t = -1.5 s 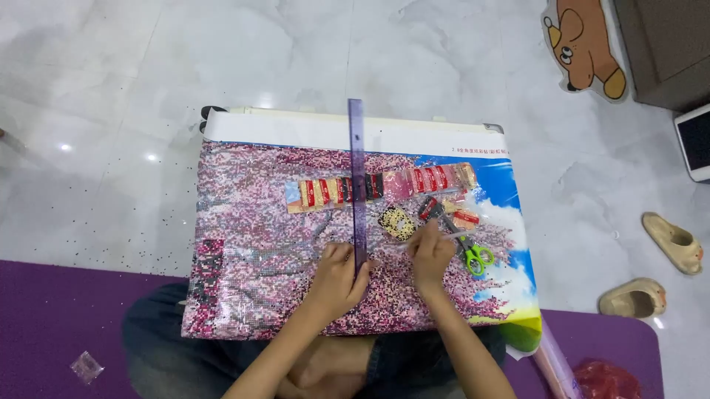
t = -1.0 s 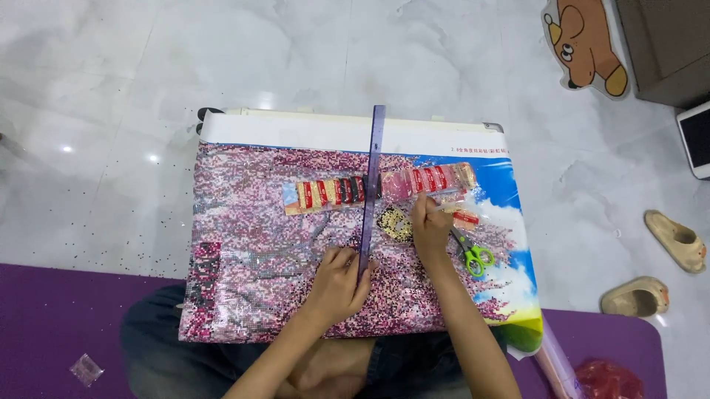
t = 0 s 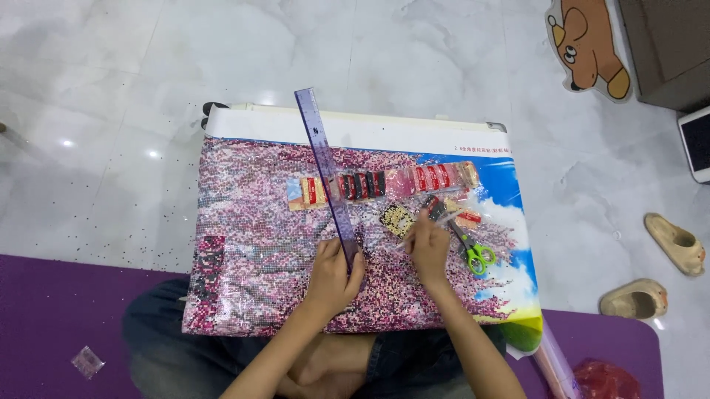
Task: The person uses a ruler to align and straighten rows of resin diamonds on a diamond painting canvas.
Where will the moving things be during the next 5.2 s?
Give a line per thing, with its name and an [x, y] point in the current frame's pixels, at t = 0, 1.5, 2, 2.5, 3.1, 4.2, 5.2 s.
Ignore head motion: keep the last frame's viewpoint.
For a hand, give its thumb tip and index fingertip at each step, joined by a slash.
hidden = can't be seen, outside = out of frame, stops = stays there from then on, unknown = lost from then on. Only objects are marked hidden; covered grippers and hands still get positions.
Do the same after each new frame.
translucent purple ruler: [330, 182] [343, 183] [342, 182] [343, 182] [346, 184] [369, 186] [359, 184]
clear diamond painting pen: [437, 223] [409, 247] [409, 249] [402, 238] [407, 237] [444, 205] [445, 207]
left hand: [361, 253]/[362, 258] [365, 256]/[366, 261] [364, 256]/[364, 261] [364, 256]/[363, 261] [365, 257]/[364, 261] [374, 263]/[371, 265] [369, 262]/[370, 264]
right hand: [424, 212]/[405, 238] [389, 235]/[385, 261] [386, 236]/[385, 259] [382, 233]/[380, 255] [388, 228]/[382, 253] [427, 192]/[415, 215] [424, 193]/[411, 214]

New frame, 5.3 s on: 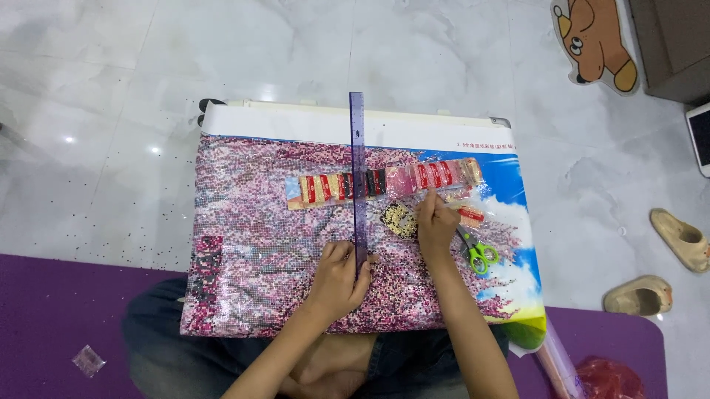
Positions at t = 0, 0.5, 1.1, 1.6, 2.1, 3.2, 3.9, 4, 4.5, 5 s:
translucent purple ruler: [359, 183] [342, 182] [348, 182] [349, 182] [349, 183] [360, 183] [391, 199] stops
clear diamond painting pen: [447, 204] [432, 228] [410, 242] [411, 244] [412, 243] [408, 251] [448, 207] [445, 205] [435, 211] [434, 213]
left hand: [370, 262]/[370, 264] [363, 257]/[368, 257] [366, 257]/[365, 262] [366, 260]/[367, 261] [367, 261]/[368, 261] [369, 262]/[366, 267] [375, 277]/[371, 266] stops
right hand: [429, 191]/[414, 212] [416, 217]/[397, 245] [391, 236]/[385, 260] [391, 237]/[385, 259] [394, 236]/[389, 260] [390, 237]/[388, 261] [426, 195]/[413, 215] [426, 194]/[413, 215] [414, 197]/[407, 217] [413, 202]/[407, 224]

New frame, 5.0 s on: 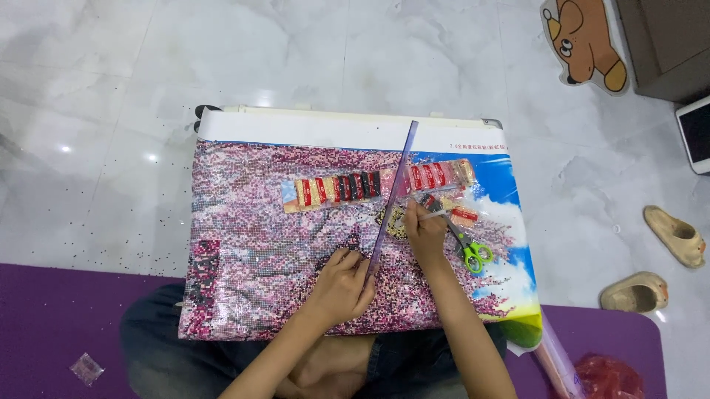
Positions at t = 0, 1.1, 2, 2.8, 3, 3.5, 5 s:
translucent purple ruler: [392, 202] [341, 184] [359, 188] [270, 186] [274, 188] [285, 160] [304, 148]
clear diamond painting pen: [432, 214] [419, 234] [416, 239] [413, 299] [391, 316] [444, 217] [434, 218]
left hand: [374, 277]/[369, 265] [362, 264]/[366, 263] [367, 265]/[366, 270] [335, 251]/[342, 257] [335, 254]/[353, 256] [334, 220]/[342, 226] [341, 227]/[347, 234]
right hand: [410, 203]/[405, 225] [405, 229]/[394, 257] [401, 238]/[392, 262] [390, 264]/[377, 245] [376, 286]/[380, 260] [440, 197]/[414, 209] [406, 209]/[407, 230]

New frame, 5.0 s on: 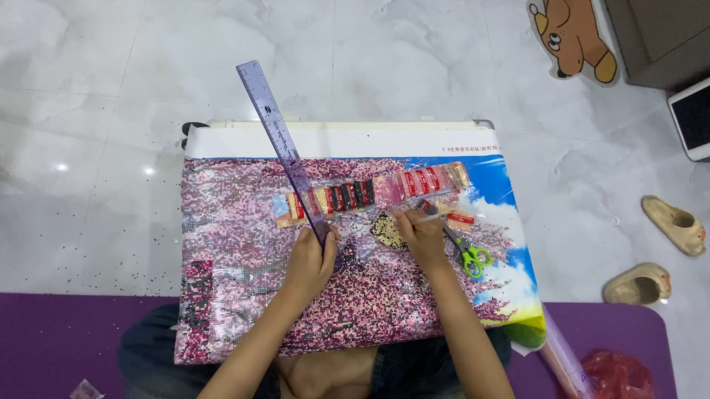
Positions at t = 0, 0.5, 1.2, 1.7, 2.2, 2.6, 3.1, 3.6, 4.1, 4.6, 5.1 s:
translucent purple ruler: [288, 157] [290, 156] [291, 157] [314, 172] [325, 174] [327, 174] [306, 168] [341, 169] [321, 164] [327, 163] [328, 163]
clear diamond painting pen: [424, 219] [427, 220] [430, 222] [406, 245] [393, 256] [393, 248] [410, 247] [417, 236] [393, 247] [390, 247] [396, 245]
left hand: [330, 235]/[337, 241] [331, 237]/[337, 242] [332, 237]/[338, 242] [355, 250]/[355, 244] [355, 254]/[352, 249] [356, 253]/[350, 250] [346, 247]/[349, 245] [350, 252]/[351, 254] [343, 248]/[345, 249] stops
right hand: [395, 212]/[398, 234] [400, 211]/[400, 234] [402, 211]/[401, 230] [387, 235]/[382, 264] [368, 244]/[375, 266] [369, 241]/[370, 264] [396, 234]/[385, 255] [396, 226]/[383, 249] [370, 237]/[370, 261] [367, 237]/[367, 261] [373, 238]/[368, 255]

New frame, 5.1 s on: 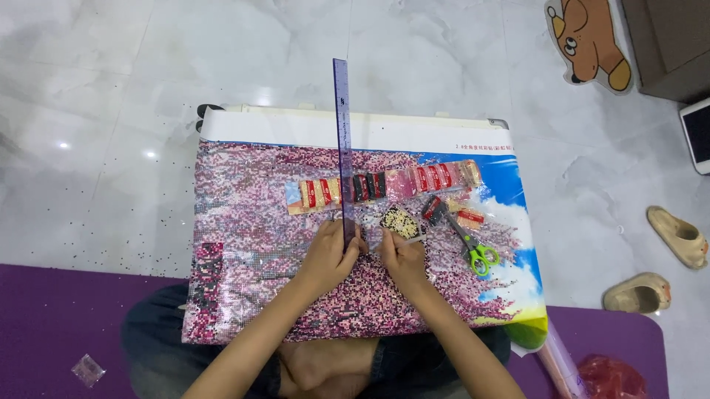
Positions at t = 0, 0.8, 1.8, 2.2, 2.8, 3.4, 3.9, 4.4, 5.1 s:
translucent purple ruler: [345, 154] [346, 154] [345, 153] [345, 153] [344, 153] [376, 172] [376, 171] [363, 164] [361, 162]
clear diamond painting pen: [407, 241] [392, 240] [389, 242] [397, 238] [403, 240] [446, 209] [438, 212] [442, 209] [445, 208]
left hand: [356, 240]/[357, 242] [356, 238]/[358, 242] [355, 238]/[357, 241] [356, 239]/[357, 242] [354, 239]/[355, 242] [361, 251]/[360, 250] stops
right hand: [384, 232]/[378, 249] [372, 234]/[375, 252] [371, 236]/[373, 255] [378, 233]/[374, 249] [387, 231]/[379, 248] [422, 195]/[413, 215] [415, 202]/[408, 221] [423, 197]/[410, 217] [426, 197]/[413, 217]

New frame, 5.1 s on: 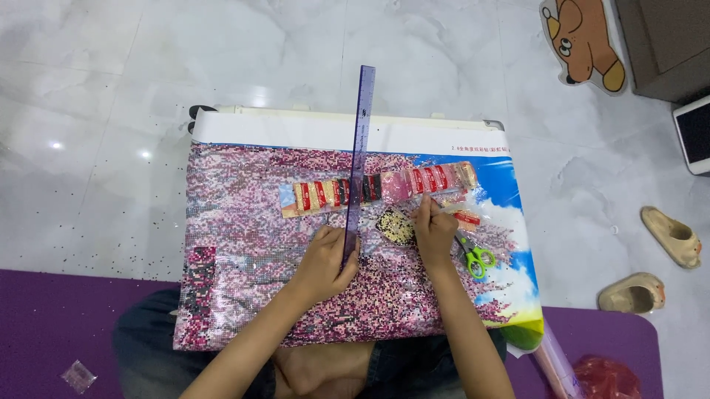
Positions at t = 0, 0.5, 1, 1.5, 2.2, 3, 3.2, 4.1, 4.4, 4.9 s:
translucent purple ruler: [358, 164] [358, 164] [356, 163] [324, 164] [336, 170] [336, 163] [352, 163] [400, 191] [401, 191] [359, 172]
clear diamond painting pen: [443, 209] [444, 210] [443, 211] [424, 230] [398, 244] [394, 244] [431, 237] [435, 215] [432, 218] [446, 213]
left hand: [357, 253]/[357, 253] [357, 252]/[357, 253] [354, 251]/[355, 254] [356, 246]/[359, 242] [363, 248]/[363, 238] [359, 246]/[358, 243] [356, 243]/[358, 249] [368, 262]/[363, 250] [369, 264]/[364, 253] [360, 258]/[360, 256]
right hand: [423, 199]/[410, 219] [423, 199]/[411, 221] [453, 192]/[429, 215] [413, 217]/[393, 243] [380, 234]/[376, 256] [372, 235]/[375, 255] [444, 218]/[414, 235] [412, 204]/[408, 225] [409, 207]/[406, 227] [427, 200]/[411, 221]

